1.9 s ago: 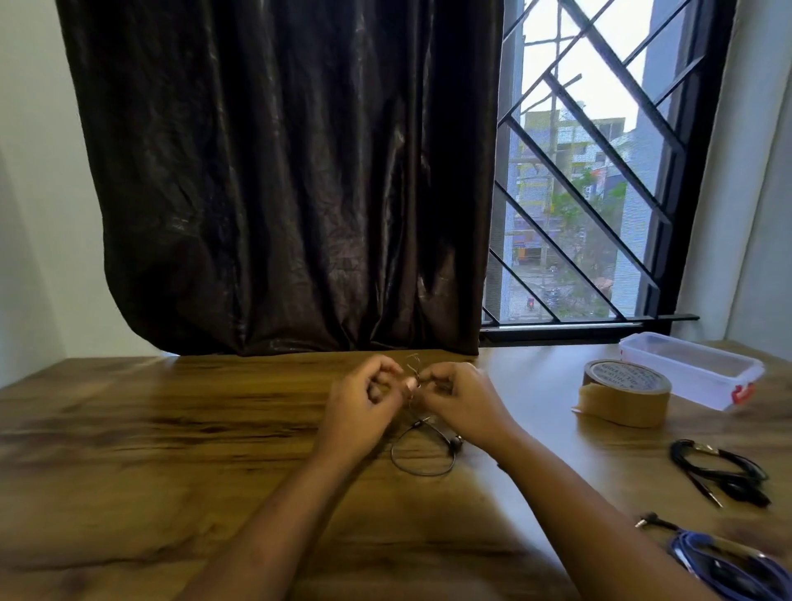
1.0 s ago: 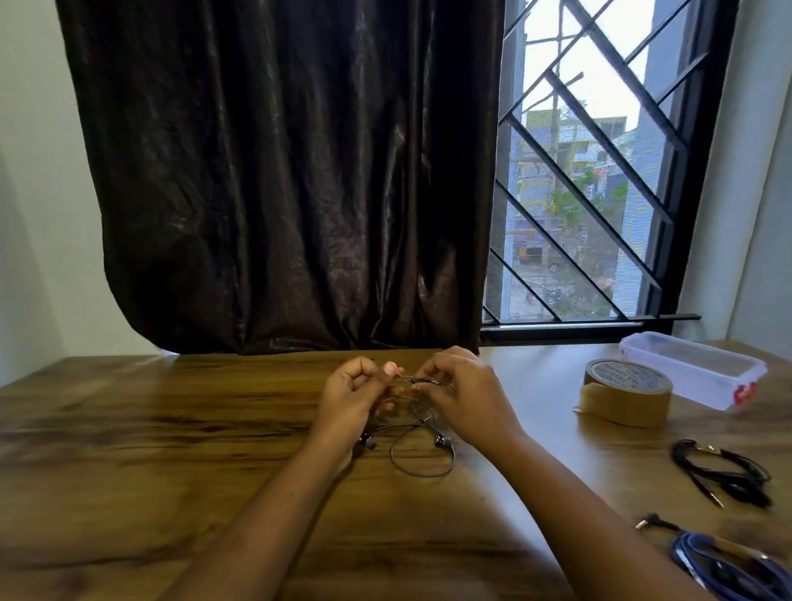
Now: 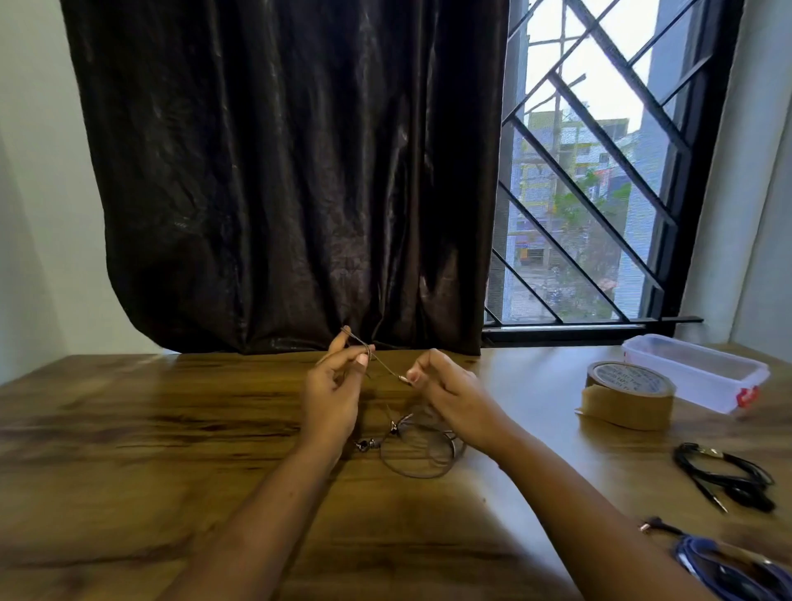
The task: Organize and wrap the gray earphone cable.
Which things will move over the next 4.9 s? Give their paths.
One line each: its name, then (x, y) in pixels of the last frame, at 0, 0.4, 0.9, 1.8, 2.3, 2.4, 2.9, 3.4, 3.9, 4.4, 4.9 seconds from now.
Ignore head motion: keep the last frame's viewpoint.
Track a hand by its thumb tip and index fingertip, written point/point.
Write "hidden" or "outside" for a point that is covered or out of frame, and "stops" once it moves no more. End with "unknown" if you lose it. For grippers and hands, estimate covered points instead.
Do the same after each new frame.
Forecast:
gray earphone cable: (416, 436) (428, 433) (425, 439) (425, 457) (431, 460) (435, 464) (469, 458) (480, 458) (458, 471) (465, 467) (449, 440)
left hand: (364, 354)/(373, 339) (371, 351)/(355, 317) (366, 352)/(343, 324) (364, 359)/(316, 311) (365, 370)/(363, 339) (357, 370)/(353, 337) (312, 373)/(330, 363) (286, 386)/(268, 350) (406, 412)/(397, 351) (365, 378)/(375, 393) (342, 368)/(341, 360)
right hand: (407, 372)/(411, 381) (428, 364)/(427, 387) (405, 384)/(417, 385) (416, 377)/(405, 387) (411, 390)/(397, 394) (406, 410)/(392, 410) (433, 391)/(457, 302) (484, 393)/(507, 315) (411, 403)/(394, 403) (417, 397)/(422, 409) (429, 374)/(443, 384)

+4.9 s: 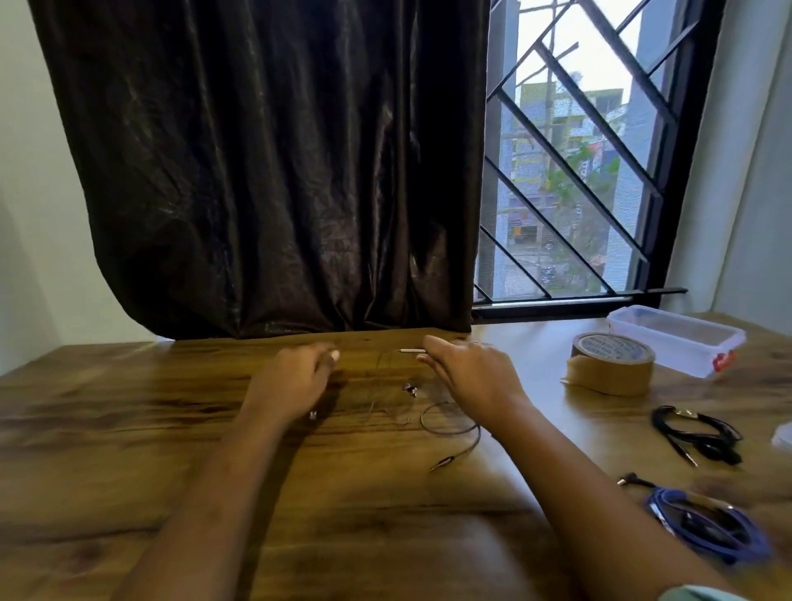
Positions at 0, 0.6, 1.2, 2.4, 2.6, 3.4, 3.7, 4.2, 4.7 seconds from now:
gray earphone cable: (439, 411) (432, 408) (416, 403) (341, 403) (334, 403) (369, 425) (361, 416) (351, 429) (392, 403)
left hand: (335, 347)/(333, 340) (292, 326)/(295, 336) (411, 356)/(417, 358) (277, 320)/(296, 325) (292, 323)/(322, 334) (396, 358)/(411, 361) (362, 338)/(379, 347) (335, 327)/(347, 317) (398, 357)/(417, 363)
right hand: (418, 350)/(432, 359) (442, 342)/(456, 359) (420, 352)/(423, 359) (449, 347)/(452, 358) (441, 351)/(446, 359) (424, 377)/(419, 365) (432, 345)/(433, 347) (366, 408)/(351, 405) (416, 341)/(415, 332)

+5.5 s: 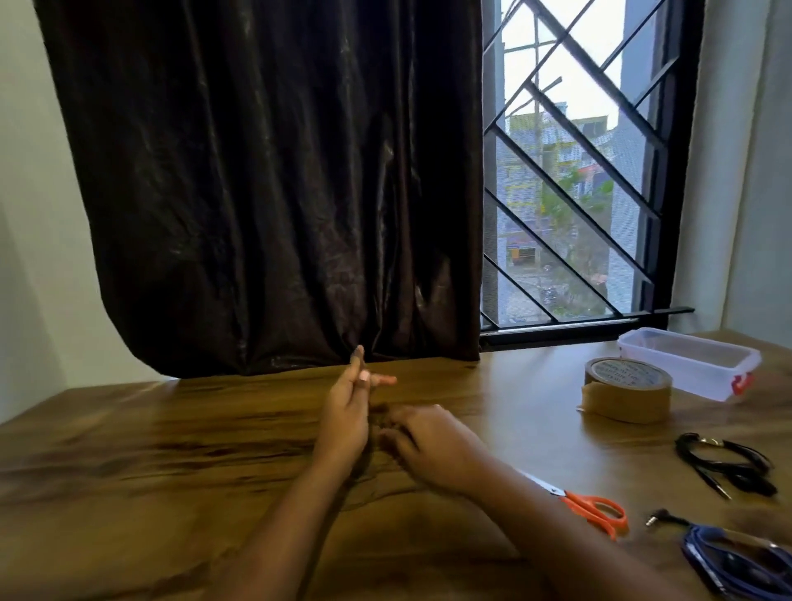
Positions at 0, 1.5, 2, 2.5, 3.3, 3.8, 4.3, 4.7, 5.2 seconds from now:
gray earphone cable: (371, 421) (371, 422) (427, 386) (385, 381) (416, 401) (405, 370) (382, 352) (390, 348) (407, 354)
left hand: (366, 369)/(361, 341) (358, 356)/(350, 327) (413, 393)/(440, 380) (376, 355)/(391, 332) (407, 396)/(425, 403) (396, 361)/(434, 361) (370, 349)/(390, 329) (376, 350)/(399, 333) (395, 349)/(428, 342)
right hand: (379, 430)/(376, 442) (375, 435)/(366, 457) (431, 372)/(437, 376) (407, 395)/(401, 405) (433, 381)/(441, 389) (463, 385)/(451, 382) (428, 436)/(409, 413) (423, 417)/(412, 403) (470, 412)/(460, 399)

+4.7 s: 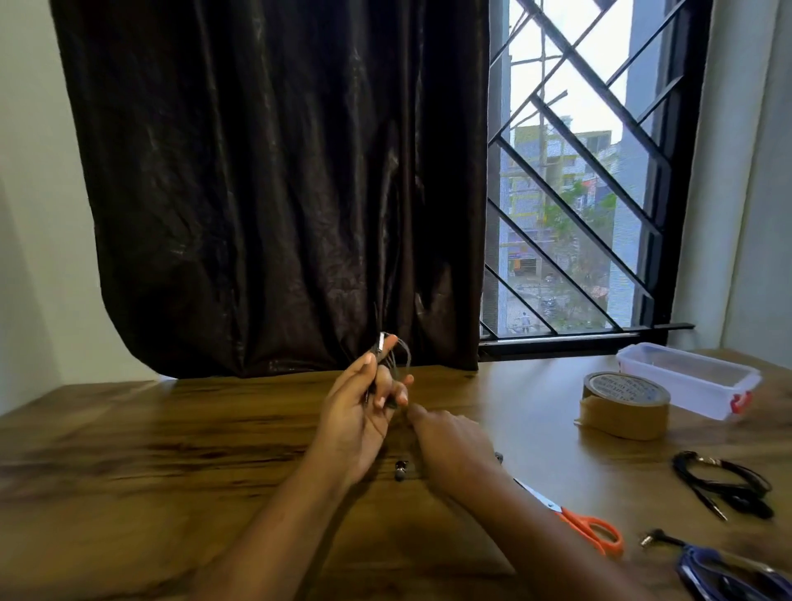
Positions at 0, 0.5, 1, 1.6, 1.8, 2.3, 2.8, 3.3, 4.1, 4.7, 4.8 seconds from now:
gray earphone cable: (389, 356) (405, 363) (342, 359) (413, 411) (413, 404) (373, 377) (388, 406) (391, 445) (408, 453) stops
left hand: (374, 358)/(398, 341) (393, 358)/(426, 352) (354, 367)/(359, 355) (404, 404)/(430, 407) (403, 396)/(439, 403) (368, 364)/(389, 353) (390, 406)/(409, 421) (386, 415)/(413, 447) (405, 406)/(403, 412) (404, 409)/(410, 422) (397, 408)/(406, 424)
right hand: (419, 427)/(409, 412) (467, 423)/(457, 410) (383, 437)/(374, 424) (428, 375)/(418, 392) (433, 372)/(429, 385) (386, 424)/(376, 429) (394, 420)/(378, 417) (397, 409)/(379, 406) (412, 405)/(398, 407) (421, 444)/(408, 447) (412, 444)/(398, 436)

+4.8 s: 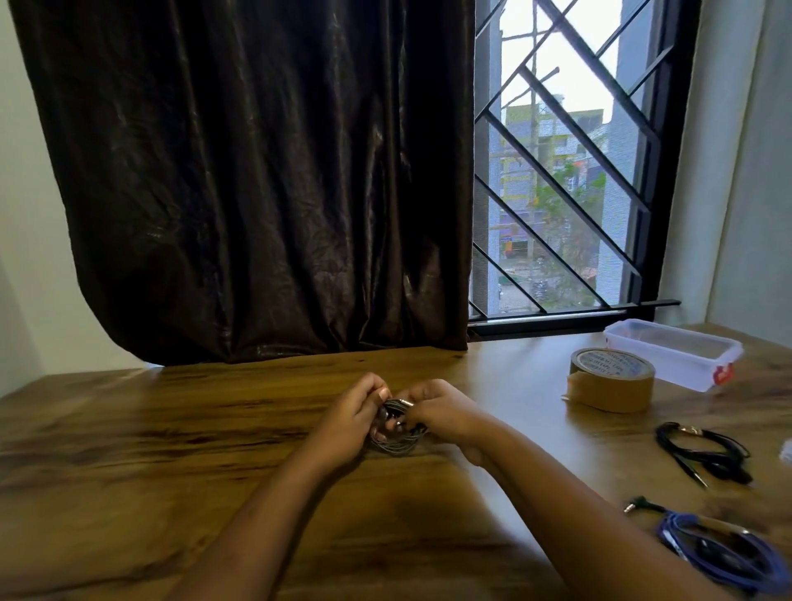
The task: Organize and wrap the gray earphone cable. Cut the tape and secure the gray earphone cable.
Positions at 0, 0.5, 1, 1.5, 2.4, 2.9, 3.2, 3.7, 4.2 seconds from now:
gray earphone cable: (397, 429) (392, 423) (396, 425) (399, 415) (405, 419) (409, 440) (410, 438) (421, 435) (413, 436)
left hand: (384, 388)/(393, 403) (382, 389)/(395, 402) (385, 390)/(395, 394) (391, 391)/(408, 389) (395, 412)/(404, 413) (403, 420)/(399, 412) (402, 415)/(399, 408) (406, 401)/(414, 403) (518, 395)/(522, 376)
right hand: (400, 422)/(386, 415) (389, 418)/(388, 387) (387, 419)/(370, 390) (396, 386)/(391, 380) (405, 383)/(397, 393) (411, 404)/(398, 409) (410, 400)/(393, 409) (500, 363)/(480, 353) (610, 377)/(590, 370)

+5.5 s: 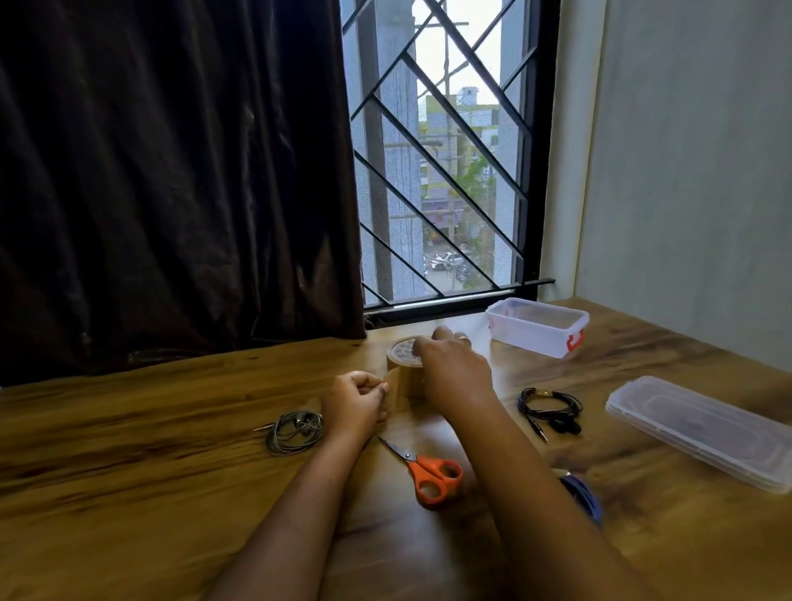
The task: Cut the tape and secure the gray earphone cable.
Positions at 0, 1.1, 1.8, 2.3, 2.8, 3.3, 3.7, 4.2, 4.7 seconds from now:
orange-handled scissors: (424, 471) (415, 472) (435, 405) (433, 341) (399, 355) (399, 354) (398, 355) (405, 359) (426, 387)
left hand: (385, 385)/(387, 387) (381, 381)/(386, 379) (382, 383)/(386, 380) (383, 382)/(387, 378) (386, 381)/(389, 380) (386, 382)/(393, 381) (384, 383)/(391, 385) (373, 379)/(380, 381) (372, 374)/(378, 373)
right hand: (430, 365)/(418, 346) (427, 448)/(432, 442) (455, 407)/(445, 398) (445, 352)/(425, 325) (408, 337)/(392, 326) (398, 322)/(389, 318) (395, 325)/(388, 324) (400, 321)/(395, 324) (452, 390)/(423, 359)

